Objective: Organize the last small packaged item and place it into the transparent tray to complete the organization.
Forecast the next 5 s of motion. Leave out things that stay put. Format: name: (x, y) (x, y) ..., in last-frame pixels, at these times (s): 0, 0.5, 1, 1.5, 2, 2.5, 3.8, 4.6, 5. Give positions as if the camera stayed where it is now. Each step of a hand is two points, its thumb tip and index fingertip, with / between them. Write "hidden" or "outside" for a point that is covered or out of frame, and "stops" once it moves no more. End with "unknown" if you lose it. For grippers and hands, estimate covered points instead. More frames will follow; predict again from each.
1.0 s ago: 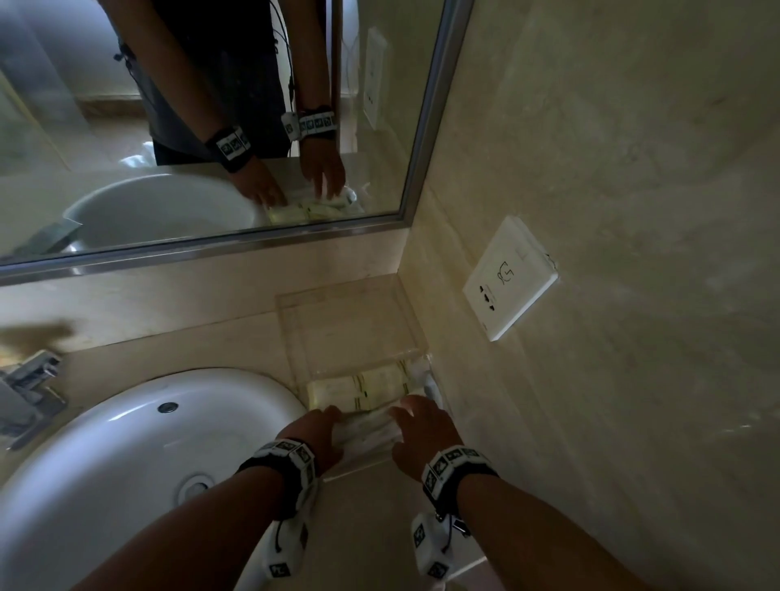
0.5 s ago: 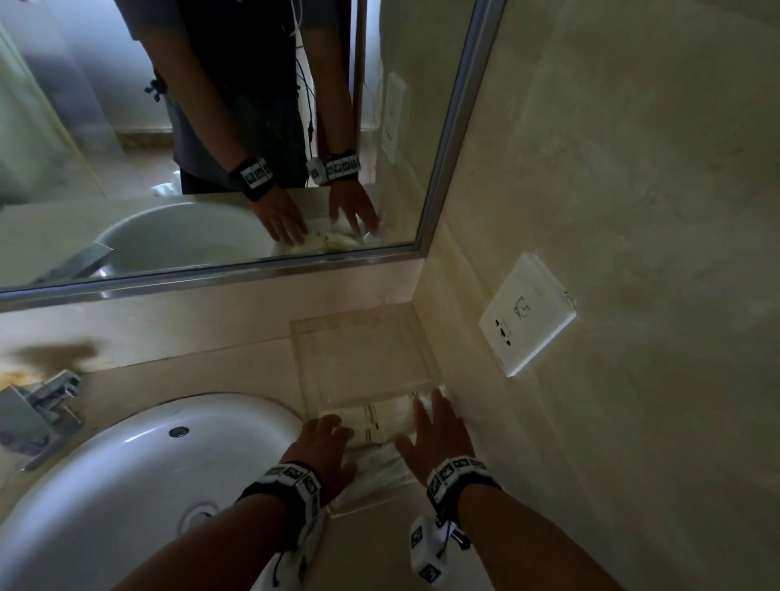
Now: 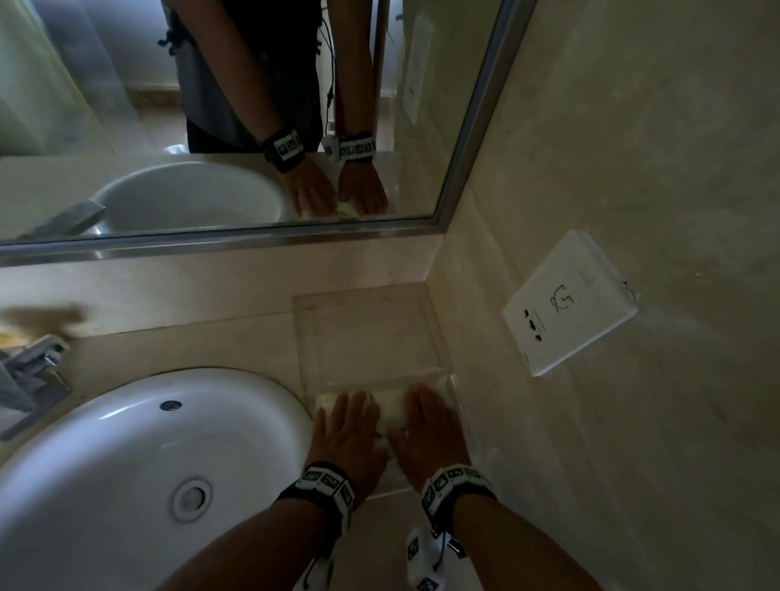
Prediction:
transparent drawer tray: (388, 439) (388, 439) (388, 439) (388, 439) (388, 439) (388, 439) (388, 436) (384, 426) (382, 422)
long white packaged item: (388, 453) (393, 455) (398, 456) (403, 457) (406, 450) (400, 461) (377, 492) stops
left hand: (388, 445)/(372, 397) (389, 432)/(375, 389) (395, 431)/(383, 397) (396, 438)/(385, 398) (395, 435)/(385, 399) (391, 439)/(383, 398) (339, 509)/(331, 462) (340, 497)/(332, 473) (338, 495)/(328, 471)
right hand: (395, 429)/(411, 386) (395, 425)/(403, 387) (400, 421)/(398, 388) (401, 423)/(405, 388) (399, 423)/(404, 392) (397, 426)/(404, 390) (418, 483)/(420, 469) (423, 472)/(424, 453) (418, 468)/(420, 461)

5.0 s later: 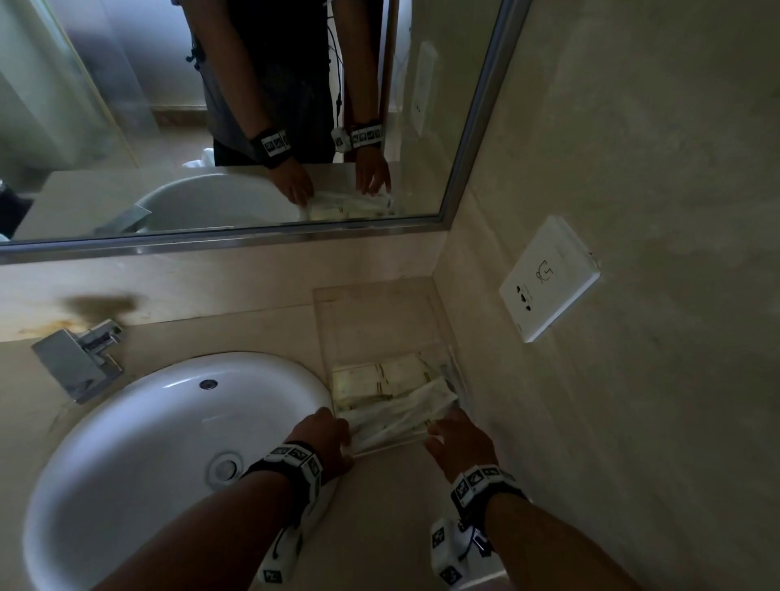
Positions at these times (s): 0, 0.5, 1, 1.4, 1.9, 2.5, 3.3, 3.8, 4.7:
transparent drawer tray: (394, 402) (391, 397) (390, 398) (386, 388) (384, 376) (383, 364) (379, 342) (374, 332) (376, 327)
left hand: (357, 457)/(348, 439) (352, 451)/(344, 432) (351, 451)/(343, 433) (351, 435)/(343, 419) (348, 422)/(340, 395) (345, 410)/(335, 350) (342, 386)/(335, 351) (335, 370)/(335, 347) (343, 369)/(339, 343)
right hand: (427, 436)/(429, 432) (426, 432)/(426, 432) (426, 429)/(428, 423) (413, 434)/(419, 417) (422, 408)/(421, 396) (416, 395)/(411, 381) (410, 378)/(412, 365) (402, 374)/(402, 353) (396, 373)/(395, 351)

